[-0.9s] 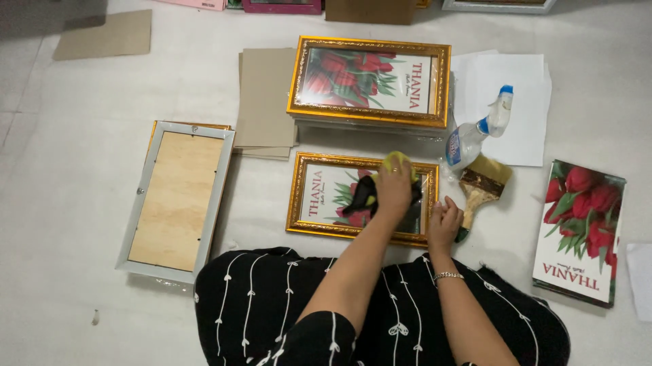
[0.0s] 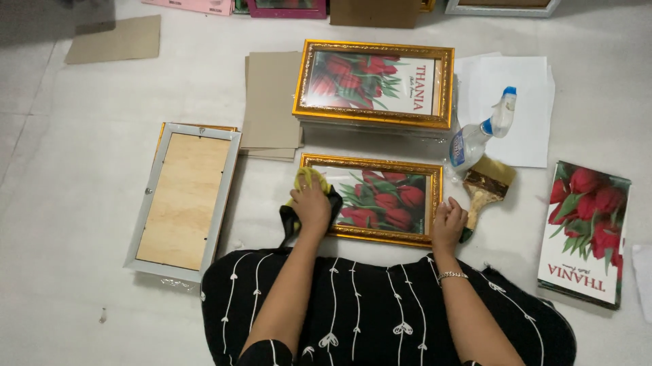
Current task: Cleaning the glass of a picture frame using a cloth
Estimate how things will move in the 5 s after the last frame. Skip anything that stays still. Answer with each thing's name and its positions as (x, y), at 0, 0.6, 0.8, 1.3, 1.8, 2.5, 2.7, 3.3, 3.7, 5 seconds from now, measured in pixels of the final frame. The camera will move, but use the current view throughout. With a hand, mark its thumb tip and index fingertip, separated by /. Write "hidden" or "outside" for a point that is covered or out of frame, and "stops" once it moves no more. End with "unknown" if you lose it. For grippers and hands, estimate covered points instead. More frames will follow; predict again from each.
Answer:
gold picture frame with tulip print: (369, 200) (369, 200) (369, 200) (369, 200) (370, 198) (371, 197) (371, 207) (375, 210) (386, 195) (372, 197)
yellow and black cloth: (309, 199) (404, 216) (371, 217) (275, 215) (252, 213) stops
left hand: (320, 195)/(314, 176) (427, 227)/(439, 215) (385, 222)/(397, 213) (277, 217)/(282, 198) (309, 211)/(297, 189) (303, 201)/(298, 193) (301, 214)/(295, 205) (284, 206)/(293, 202) (306, 189)/(298, 175) (309, 197)/(299, 190)
right hand: (440, 203)/(448, 198) (454, 205)/(457, 198) (451, 204)/(456, 198) (445, 202)/(453, 198) (419, 215)/(444, 200) (446, 221)/(450, 205) (454, 224)/(456, 210) (492, 220)/(471, 213) (464, 209)/(471, 196) (434, 219)/(451, 198)

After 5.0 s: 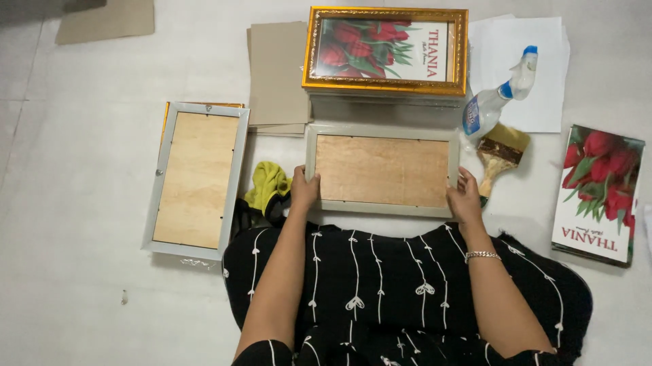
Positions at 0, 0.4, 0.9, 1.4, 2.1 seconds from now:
left hand: (318, 174)/(307, 167) (318, 177)/(307, 166) (319, 178)/(311, 168) (328, 184)/(312, 168) (328, 185)/(317, 168)
right hand: (446, 189)/(462, 168) (451, 194)/(457, 181) (450, 193)/(459, 181) (445, 198)/(453, 177) (441, 196)/(454, 175)

